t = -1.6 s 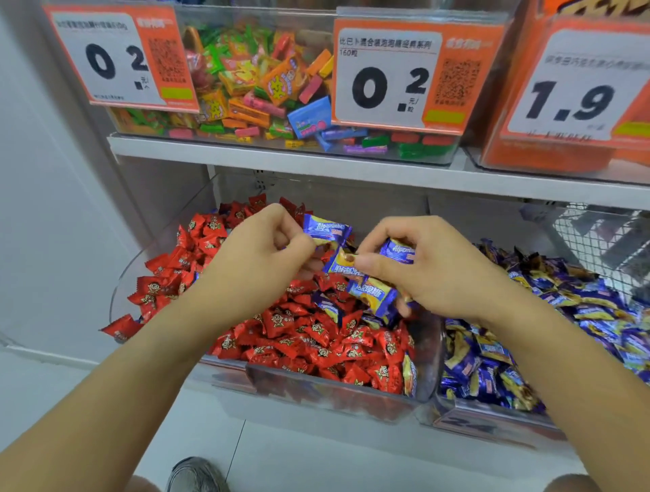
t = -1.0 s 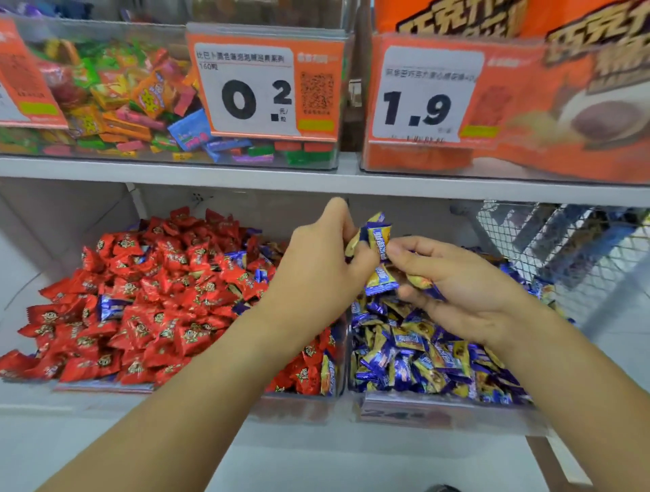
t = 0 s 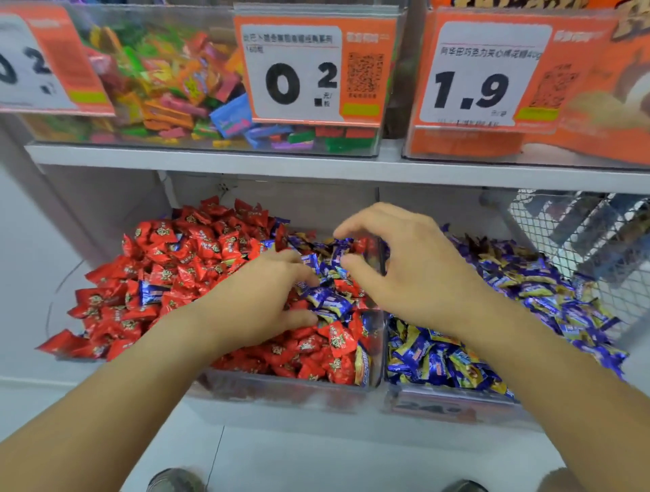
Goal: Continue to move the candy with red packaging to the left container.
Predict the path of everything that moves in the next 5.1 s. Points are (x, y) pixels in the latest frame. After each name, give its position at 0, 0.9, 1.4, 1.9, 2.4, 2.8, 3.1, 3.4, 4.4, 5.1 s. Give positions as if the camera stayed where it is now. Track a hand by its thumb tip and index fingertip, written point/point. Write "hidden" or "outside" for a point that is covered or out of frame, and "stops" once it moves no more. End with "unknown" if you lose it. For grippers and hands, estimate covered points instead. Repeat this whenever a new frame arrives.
bunch of blue-wrapped candies: (321, 294) (314, 288) (282, 266) (274, 248) (291, 232) (426, 244) hidden hidden hidden hidden
bunch of blue-wrapped candies: hidden (327, 233) (328, 244) (323, 257) (364, 242) (461, 258) hidden hidden hidden hidden
bunch of blue-wrapped candies: hidden hidden hidden hidden hidden hidden hidden hidden (270, 288) (267, 311)
bunch of blue-wrapped candies: hidden hidden hidden hidden hidden hidden hidden hidden (311, 269) (299, 302)
left hand: (321, 316)/(322, 279) (326, 303)/(317, 273) (296, 278)/(273, 275) (286, 253)/(269, 258) (302, 236)/(293, 234) (429, 256)/(440, 223) (346, 267)/(352, 253) (322, 296)/(317, 284) (276, 291)/(284, 288) (283, 309)/(291, 263)
right hand: (344, 257)/(336, 240) (334, 231)/(313, 240) (330, 246)/(308, 245) (319, 282)/(313, 251) (360, 247)/(342, 231) (458, 240)/(443, 239) (432, 238)/(425, 222) (397, 255)/(386, 244) (318, 298)/(295, 248) (292, 335)/(271, 279)

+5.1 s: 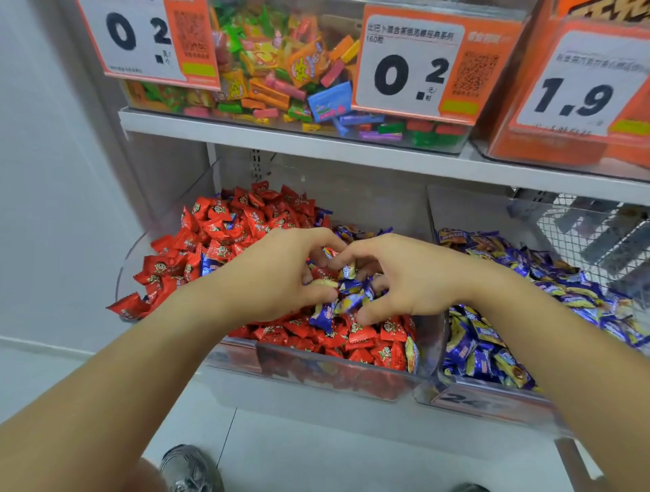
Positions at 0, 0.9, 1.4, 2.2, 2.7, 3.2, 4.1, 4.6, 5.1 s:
bunch of blue-wrapped candies: (325, 294) (315, 282) (281, 235) (480, 259) hidden hidden hidden hidden hidden
bunch of blue-wrapped candies: (354, 289) (371, 275) (342, 309) (516, 244) hidden hidden hidden hidden hidden
bunch of blue-wrapped candies: hidden hidden hidden hidden hidden (353, 256) (352, 252) (332, 262) (316, 243)
red-wrapped candy: hidden hidden hidden hidden hidden hidden (382, 239) (368, 253) hidden
left hand: (341, 293)/(351, 251) (327, 303)/(324, 275) (300, 243)/(291, 244) (504, 272)/(495, 212) (368, 279)/(356, 269) (356, 274)/(344, 253) (362, 252)/(363, 232) (341, 251)/(349, 244) (319, 240)/(331, 226)
right hand: (348, 320)/(326, 265) (352, 278)/(345, 281) (321, 333)/(323, 320) (505, 261)/(489, 211) (448, 249)/(436, 228) (374, 304)/(349, 242) (351, 264)/(345, 248) (349, 274)/(340, 238) (361, 292)/(351, 252)

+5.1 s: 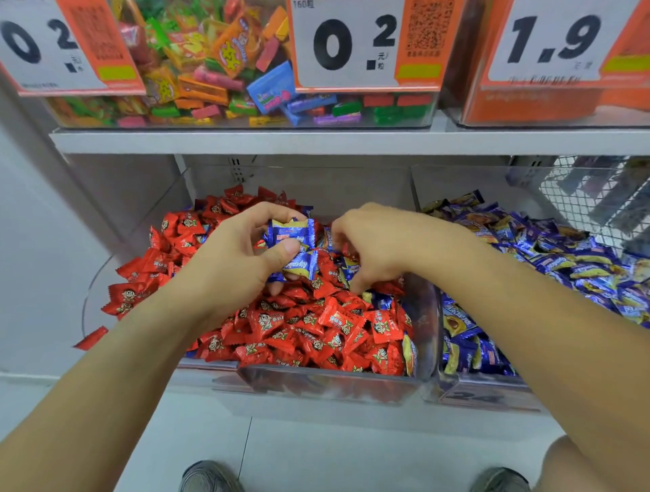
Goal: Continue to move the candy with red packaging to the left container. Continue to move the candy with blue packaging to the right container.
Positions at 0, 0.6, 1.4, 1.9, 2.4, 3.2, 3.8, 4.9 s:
bunch of blue-wrapped candies: (291, 246) (298, 254) (352, 226) (466, 197) hidden hidden hidden hidden
bunch of blue-wrapped candies: (346, 270) (353, 246) (412, 232) (542, 223) hidden hidden hidden hidden
left hand: (295, 243)/(305, 225) (303, 248)/(313, 231) (377, 218)/(369, 204) (478, 198)/(487, 176) (457, 260)/(433, 212) (275, 305)/(291, 267) (332, 294)/(337, 265) (323, 251)/(296, 230)
right hand: (352, 291)/(337, 249) (354, 250)/(333, 211) (388, 235)/(370, 217) (507, 231)/(519, 211) (447, 281)/(425, 242) (315, 340)/(301, 283) (366, 289)/(350, 262) (347, 229)/(336, 244)

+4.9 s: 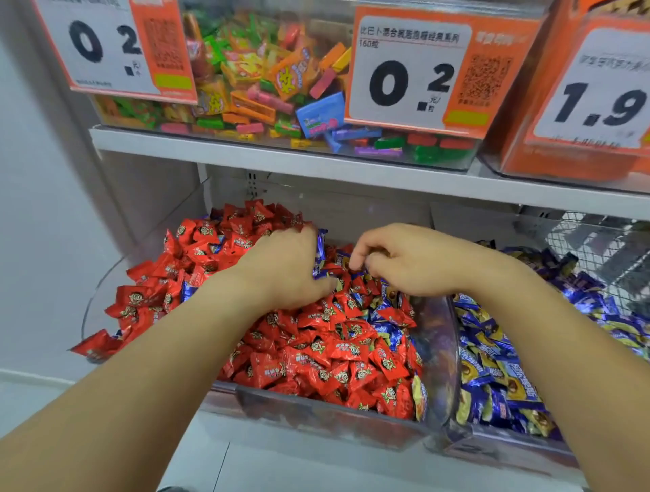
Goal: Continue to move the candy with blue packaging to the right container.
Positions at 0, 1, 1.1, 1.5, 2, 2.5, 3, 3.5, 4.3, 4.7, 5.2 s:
bunch of blue-wrapped candies: (320, 254) (312, 252) (313, 252) (300, 253) (305, 246) (302, 243) (383, 256) hidden hidden hidden hidden
bunch of blue-wrapped candies: hidden (362, 254) (363, 254) (366, 261) (362, 250) (356, 251) (432, 255) hidden hidden hidden hidden
bunch of blue-wrapped candies: hidden hidden hidden hidden hidden hidden hidden hidden hidden (321, 290) (332, 300)
left hand: (335, 276)/(311, 252) (334, 282)/(315, 255) (345, 289)/(321, 244) (322, 269)/(313, 267) (300, 236)/(293, 242) (292, 229)/(286, 234) (403, 238)/(404, 245) (497, 276)/(472, 240) (351, 310)/(328, 308) (329, 303)/(329, 281) (339, 311)/(343, 285)
right hand: (364, 258)/(351, 271) (346, 268)/(347, 252) (350, 268)/(350, 252) (357, 244)/(361, 254) (351, 253)/(361, 255) (340, 259)/(357, 255) (400, 232)/(389, 246) (537, 275)/(507, 248) (375, 280)/(361, 260) (376, 284)/(357, 281) (378, 320)/(393, 294)

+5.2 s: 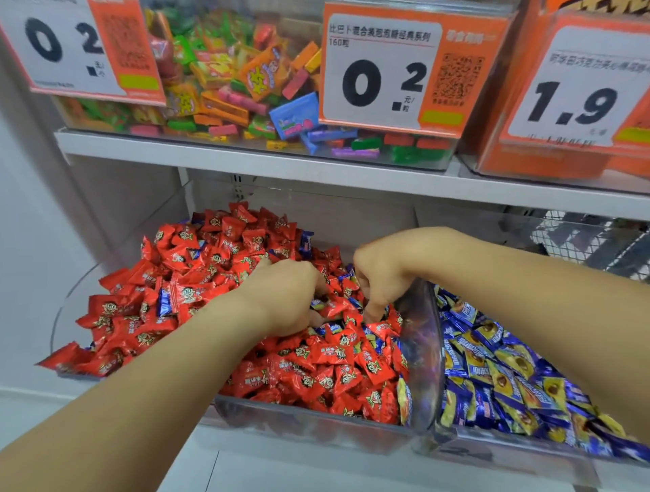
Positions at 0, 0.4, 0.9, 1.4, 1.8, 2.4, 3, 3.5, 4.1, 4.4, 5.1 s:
bunch of blue-wrapped candies: (317, 303) (302, 271) (279, 247) (295, 246) (289, 265) (289, 280) (289, 269) (285, 250) (450, 257) (488, 315) hidden
blue-wrapped candy: (348, 276) (339, 272) (327, 265) (317, 264) (301, 277) (298, 295) (295, 285) hidden hidden hidden hidden
red-wrapped candy: hidden (321, 259) (307, 236) hidden hidden hidden hidden hidden hidden hidden hidden
bunch of blue-wrapped candies: hidden hidden hidden hidden hidden (329, 314) (332, 270) (349, 253) (518, 266) (541, 289) hidden
left hand: (324, 315)/(329, 288) (314, 269)/(310, 275) (289, 234)/(295, 241) (320, 230)/(312, 240) (304, 257)/(307, 256) (304, 270)/(305, 266) (308, 245)/(306, 256) (311, 237)/(303, 254) (475, 247)/(481, 236) (496, 274)/(485, 214) (329, 325)/(317, 318)
right hand: (364, 323)/(378, 296) (350, 310)/(369, 301) (327, 268)/(345, 269) (312, 250)/(303, 243) (303, 287)/(310, 264) (331, 348)/(321, 308) (318, 282)/(321, 266) (337, 261)/(341, 244) (499, 269)/(500, 240) (539, 289)/(527, 240) (342, 299)/(318, 243)

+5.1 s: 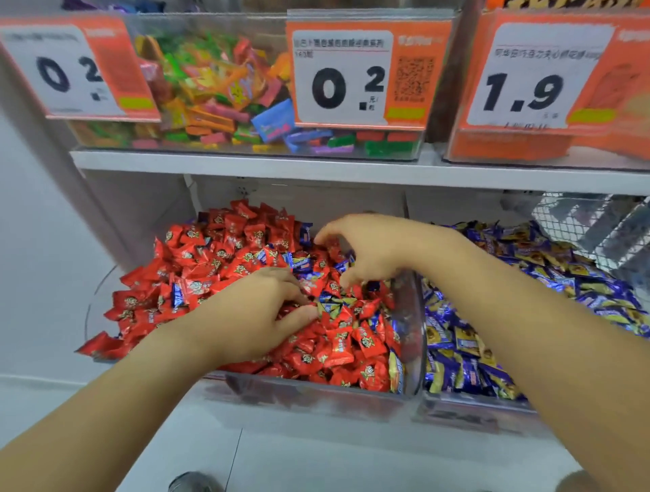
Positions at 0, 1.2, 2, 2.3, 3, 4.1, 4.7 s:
bunch of blue-wrapped candies: hidden (266, 243) (298, 247) (296, 251) (335, 237) (346, 237) (379, 226)
blue-wrapped candy: hidden (282, 266) (282, 266) (283, 259) (298, 248) hidden (327, 277)
red-wrapped candy: hidden hidden hidden hidden (296, 231) hidden (363, 256)
left hand: (324, 308)/(315, 303) (201, 285)/(210, 266) (245, 233)/(245, 234) (287, 274)/(281, 253) (302, 263)/(292, 233) (291, 254)/(293, 255) (345, 227)/(344, 239)
right hand: (338, 284)/(314, 234) (271, 238)/(278, 236) (287, 251)/(285, 257) (274, 278)/(282, 251) (300, 254)/(306, 244) (340, 238)/(343, 241) (344, 224)/(344, 224)

